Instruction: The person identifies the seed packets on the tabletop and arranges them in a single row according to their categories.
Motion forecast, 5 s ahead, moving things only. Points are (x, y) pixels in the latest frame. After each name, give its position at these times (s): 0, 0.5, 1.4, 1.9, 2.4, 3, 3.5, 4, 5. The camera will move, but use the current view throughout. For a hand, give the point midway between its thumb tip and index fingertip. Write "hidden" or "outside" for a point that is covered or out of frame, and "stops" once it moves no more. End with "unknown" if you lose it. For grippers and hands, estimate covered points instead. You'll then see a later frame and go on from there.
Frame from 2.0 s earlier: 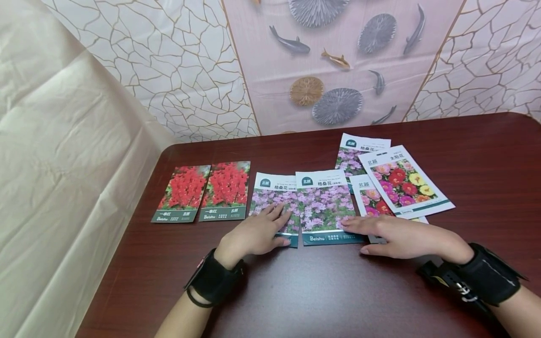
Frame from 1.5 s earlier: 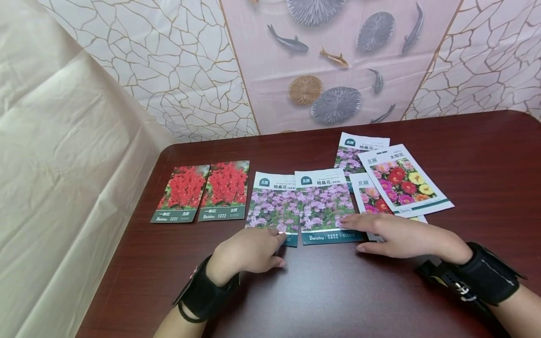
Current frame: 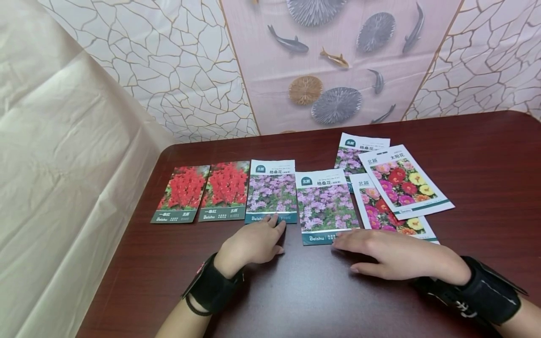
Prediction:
purple flower seed packet: (358, 160) (358, 160) (358, 160) (358, 160) (358, 160) (360, 159) (377, 161) (389, 162) (393, 163)
multicolored flower seed packet: (385, 211) (385, 211) (385, 211) (385, 211) (388, 213) (389, 213) (410, 214) (424, 216) (430, 215)
multicolored flower seed packet: (404, 180) (404, 180) (404, 180) (404, 180) (404, 180) (407, 179) (431, 182) (444, 182) (448, 182)
right hand: (343, 257) (343, 257) (351, 220) (356, 210) (357, 206) (357, 209) (376, 208) (389, 207) (372, 215)

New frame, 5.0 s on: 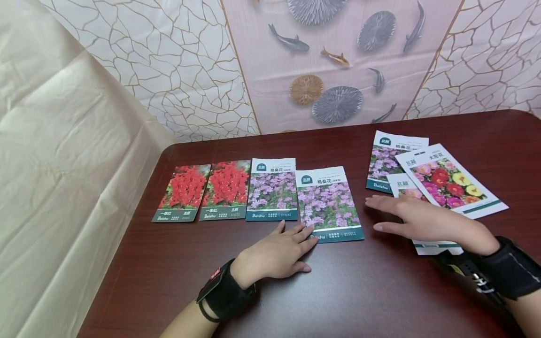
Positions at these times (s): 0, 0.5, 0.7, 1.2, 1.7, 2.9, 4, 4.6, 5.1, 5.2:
purple flower seed packet: (328, 204) (328, 203) (328, 203) (328, 200) (327, 198) (326, 188) stops
right hand: (373, 214) (353, 246) (353, 255) (353, 253) (353, 254) (355, 245) (360, 234) (385, 211) (401, 206) (402, 206)

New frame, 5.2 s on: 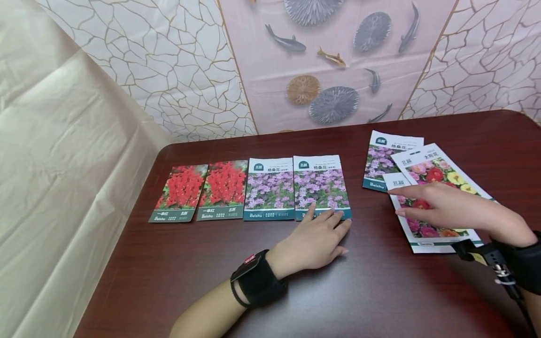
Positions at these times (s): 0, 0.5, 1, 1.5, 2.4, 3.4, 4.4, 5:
purple flower seed packet: (390, 161) (390, 161) (390, 161) (390, 161) (390, 161) (391, 162) (389, 159) (371, 152)
multicolored flower seed packet: (426, 214) (426, 214) (426, 214) (426, 214) (426, 214) (426, 214) (439, 213) (433, 214)
left hand: (354, 234) (365, 229) (381, 217) (392, 211) (392, 208) (376, 174) (376, 180) (361, 168)
right hand: (398, 204) (402, 206) (404, 207) (403, 210) (403, 212) (406, 203) stops

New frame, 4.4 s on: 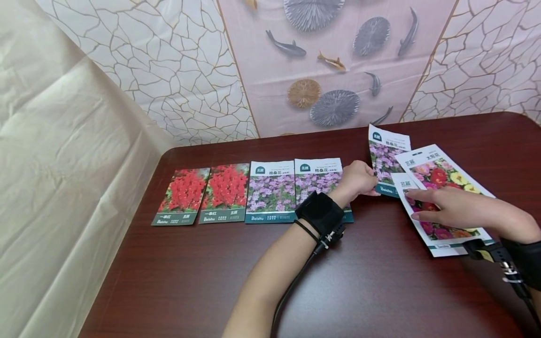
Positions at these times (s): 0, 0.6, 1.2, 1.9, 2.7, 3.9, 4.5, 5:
purple flower seed packet: (390, 161) (371, 154) (359, 147) (365, 154) (376, 163) (381, 171) (380, 181) (378, 183)
multicolored flower seed packet: (440, 215) (434, 216) (432, 216) (448, 212) (458, 209) stops
multicolored flower seed packet: (446, 180) (447, 181) (447, 181) (464, 179) (477, 177) stops
left hand: (377, 182) (362, 170) (347, 164) (353, 172) (361, 181) (363, 188) (364, 195) (366, 198)
right hand: (410, 207) (411, 206) (397, 218) (413, 212) (419, 202) (414, 186) stops

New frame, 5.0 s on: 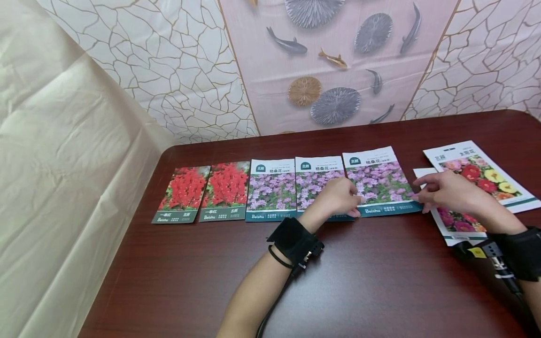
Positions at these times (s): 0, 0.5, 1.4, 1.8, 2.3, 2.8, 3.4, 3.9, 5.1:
left hand: (367, 197) (390, 211) unknown
right hand: (415, 189) (407, 189) (398, 205) (399, 206) (399, 205) (402, 200) (426, 182) (443, 178) (440, 196)

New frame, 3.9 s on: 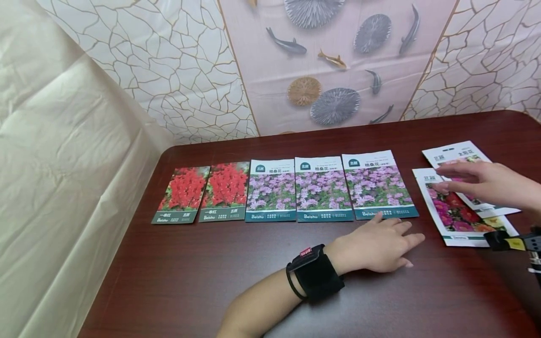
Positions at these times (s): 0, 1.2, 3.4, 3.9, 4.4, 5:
multicolored flower seed packet: (458, 207) (458, 207) hidden hidden (459, 205) (451, 198)
multicolored flower seed packet: (477, 176) (477, 176) hidden (498, 162) stops
right hand: (442, 179) (439, 196) unknown

